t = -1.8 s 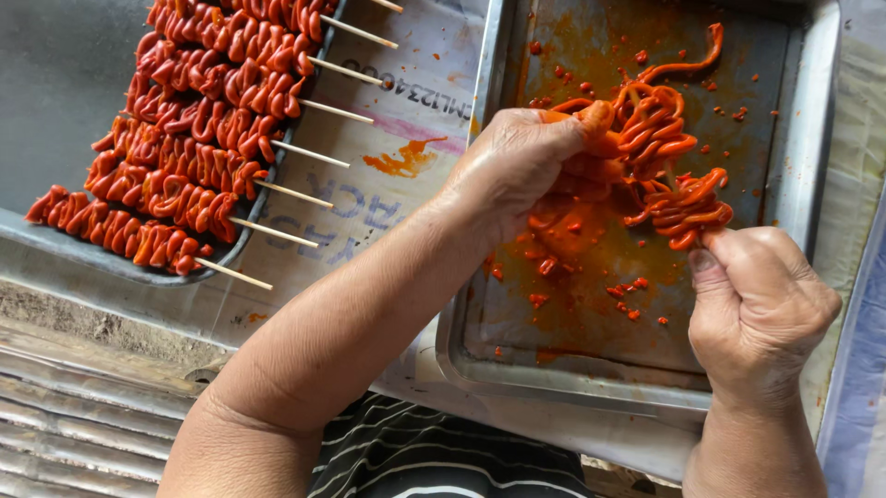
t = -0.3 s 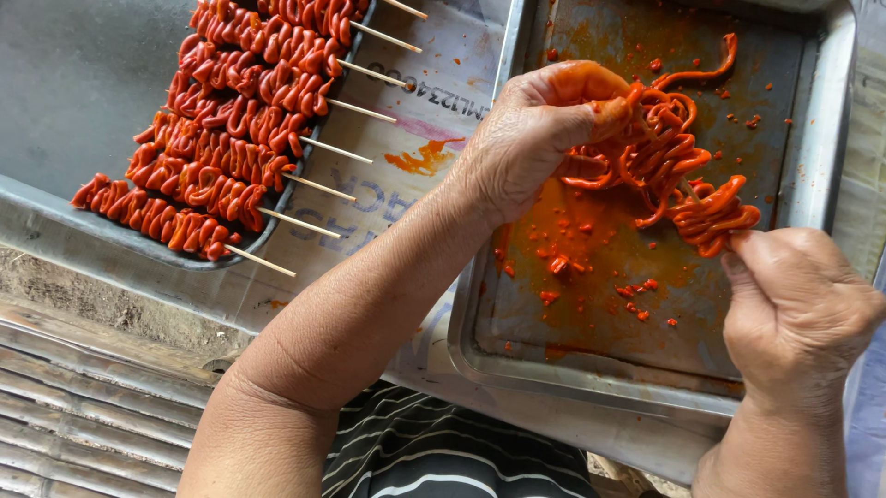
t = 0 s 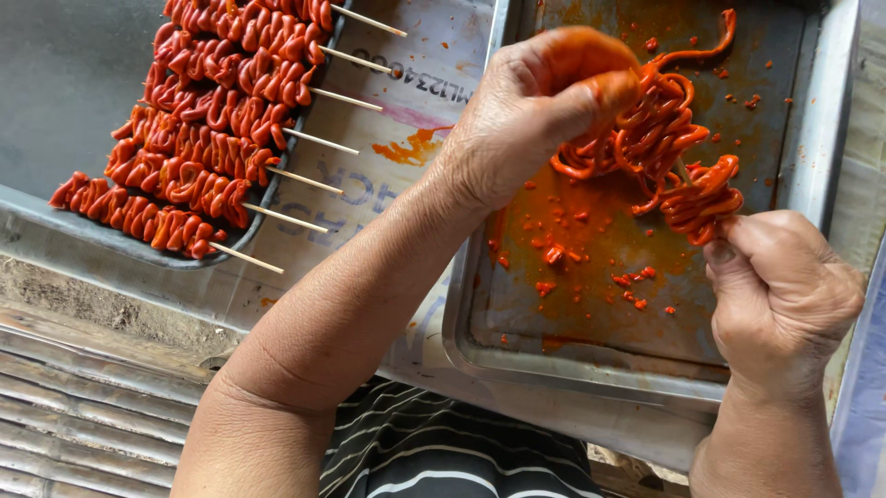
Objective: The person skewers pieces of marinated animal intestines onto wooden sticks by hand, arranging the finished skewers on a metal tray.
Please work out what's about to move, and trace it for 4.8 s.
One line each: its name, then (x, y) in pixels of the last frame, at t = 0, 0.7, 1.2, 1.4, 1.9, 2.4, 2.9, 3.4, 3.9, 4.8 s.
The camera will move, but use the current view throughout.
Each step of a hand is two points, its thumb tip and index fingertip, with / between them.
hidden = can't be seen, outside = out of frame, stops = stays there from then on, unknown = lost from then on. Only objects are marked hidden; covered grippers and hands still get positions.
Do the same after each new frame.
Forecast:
wooden skewer threaded with red intestine: (678, 166) (668, 172) (667, 170) (663, 168) (677, 159) (660, 164) (655, 166) (652, 168) (663, 166) (653, 172)
left hand: (625, 90)/(639, 77) (603, 75)/(615, 56) (610, 94)/(629, 72) (616, 94)/(648, 89) (614, 102)/(618, 131) (589, 71)/(610, 62) (591, 67)/(605, 76) (601, 84)/(615, 84) (608, 80)/(620, 65) (593, 82)/(594, 69)
right hand: (715, 237)/(716, 235) (714, 238)/(715, 234) (707, 237)/(711, 235) (703, 238)/(706, 237) (711, 233)/(713, 235) (698, 233)/(707, 235) stops

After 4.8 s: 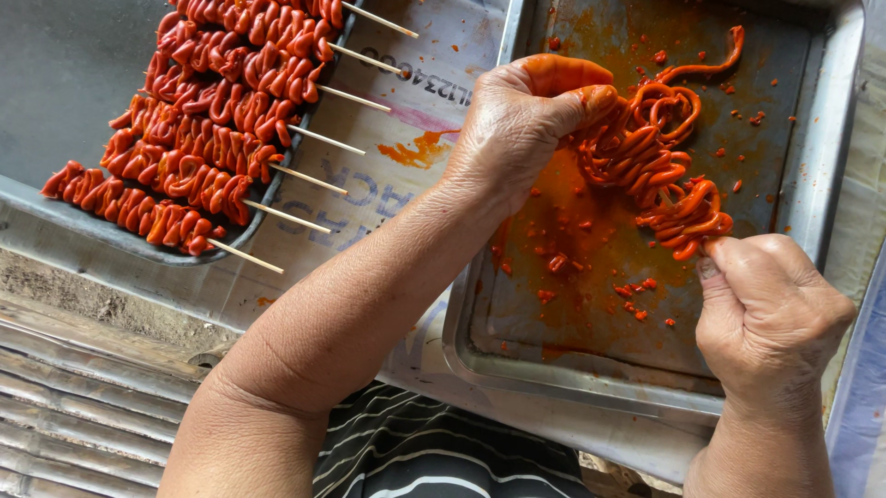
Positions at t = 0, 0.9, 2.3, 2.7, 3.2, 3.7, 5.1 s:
wooden skewer threaded with red intestine: (662, 183) (776, 146) (674, 172) (663, 175) (674, 181) (672, 181) (673, 188)
left hand: (606, 92)/(606, 79) (653, 109)/(656, 109) (610, 100)/(634, 99) (605, 91)/(628, 92) (613, 101)/(622, 93) (615, 101)/(634, 73) (620, 105)/(629, 91)
right hand: (703, 250)/(712, 255) (757, 248)/(757, 253) (705, 246)/(708, 238) (695, 251)/(705, 243) (708, 247)/(722, 249) (709, 250)/(715, 252) (711, 257)/(721, 261)

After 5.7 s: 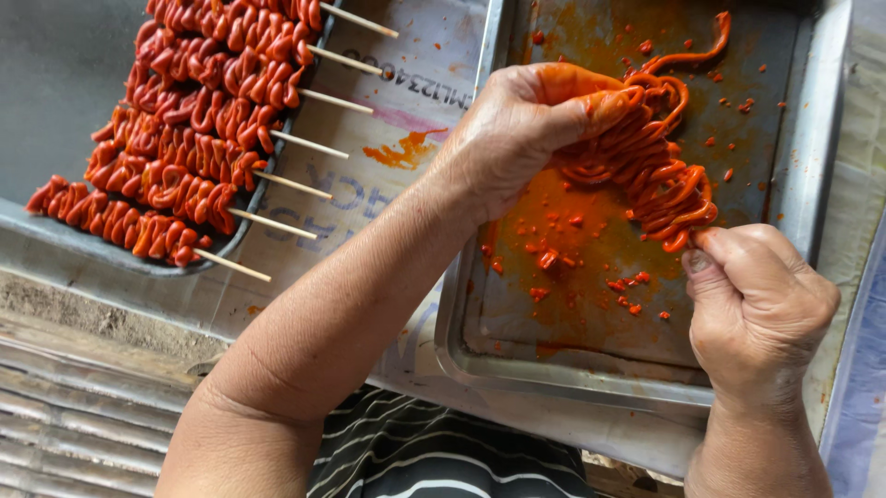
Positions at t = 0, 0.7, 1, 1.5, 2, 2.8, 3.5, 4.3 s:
wooden skewer threaded with red intestine: (656, 172) (673, 152) (653, 159) (655, 165) (653, 165) (655, 164) (649, 167) (637, 138)
left hand: (617, 106)/(629, 96) (599, 102)/(629, 107) (585, 77)/(620, 72) (590, 79)/(604, 77) (619, 88)/(627, 46) (593, 71)/(611, 59) (597, 78)/(610, 66) (621, 142)/(637, 125)
right hand: (693, 245)/(699, 244) (704, 235)/(708, 238) (696, 241)/(702, 242) (697, 242)/(706, 243) (705, 245)/(705, 245) (696, 242)/(702, 244) (683, 241)/(691, 241) (670, 254)/(662, 240)

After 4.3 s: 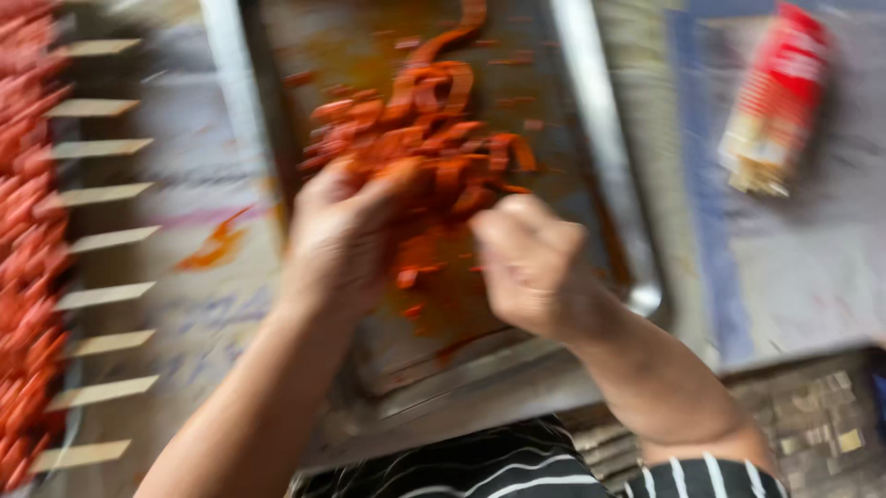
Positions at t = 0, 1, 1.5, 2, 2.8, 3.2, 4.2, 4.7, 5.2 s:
wooden skewer threaded with red intestine: (422, 155) (448, 146) (437, 152) (447, 143) (412, 133) (412, 131) (411, 135) (424, 151) (420, 167)
left hand: (408, 166)/(421, 142) (441, 114)/(455, 98) unknown
right hand: (504, 241)/(486, 236) (467, 239)/(463, 234) (458, 235)/(452, 228) (507, 229)/(498, 217) (504, 211)/(487, 200) (500, 208)/(485, 200) (489, 208)/(486, 208) (486, 213)/(484, 209) (487, 218)/(484, 213)

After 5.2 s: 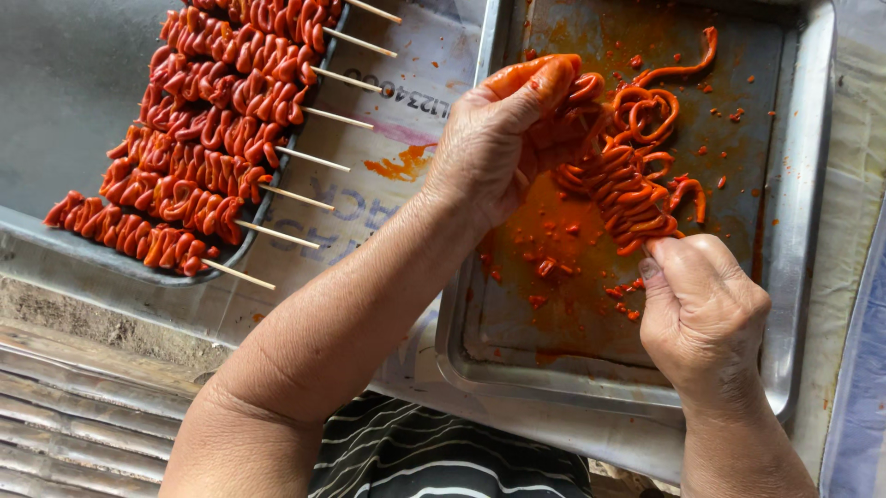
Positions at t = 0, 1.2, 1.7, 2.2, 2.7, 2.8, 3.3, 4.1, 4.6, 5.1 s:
wooden skewer threaded with red intestine: (612, 180) (628, 178) (641, 165) (627, 161) (623, 161) (623, 159) (627, 159) (782, 144) (830, 149) (799, 160)
long loose strand of red intestine: (645, 113) (645, 113) (645, 113) (645, 113) (645, 113) (645, 113) (645, 113) (645, 113) (639, 141) (636, 143)
left hand: (555, 67)/(575, 66) (592, 118)/(614, 115) (632, 166)/(642, 134) (640, 191)/(652, 162) (643, 212)/(653, 168) (646, 218)/(654, 175) (641, 188)/(656, 157) (604, 97)/(604, 44) (576, 173)/(584, 167) (588, 159)/(605, 148)
right hand: (651, 255)/(654, 249) (653, 262)/(660, 254) (664, 252)/(669, 246) (665, 247)/(660, 237) (666, 250)/(667, 239) (666, 253)/(667, 241) (667, 256)/(667, 245) (790, 239)/(787, 239) (834, 259)/(826, 257) (803, 246)/(806, 236)

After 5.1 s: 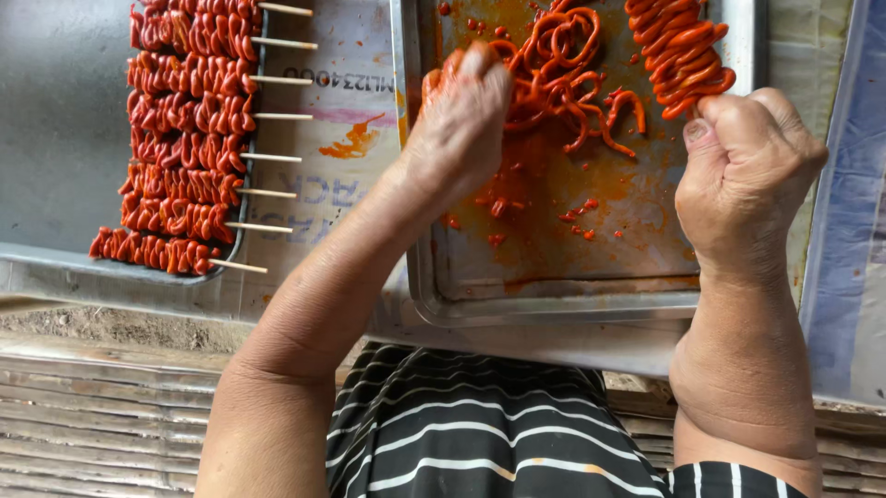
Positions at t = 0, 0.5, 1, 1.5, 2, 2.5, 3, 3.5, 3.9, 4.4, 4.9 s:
wooden skewer threaded with red intestine: (678, 48) (709, 62) (723, 61) (721, 57) (687, 46) (655, 41) (638, 45) (574, 80) (553, 107) (549, 109) (537, 112)
long loose strand of red intestine: (543, 76) (539, 87) (543, 108) (522, 99) (506, 93) (512, 85) (513, 87) (486, 93) (456, 100) (446, 94) (448, 93)
left hand: (487, 105)/(499, 90) (483, 23)/(479, 32) (540, 13)/(560, 21) unknown
right hand: (709, 134)/(703, 123) (725, 142)/(722, 135) (741, 136)/(736, 125) (737, 132)/(729, 127) (714, 129)/(704, 127) (689, 120)/(685, 120) (670, 126)/(670, 119) (627, 150)/(631, 150) (604, 172)/(608, 172) stops

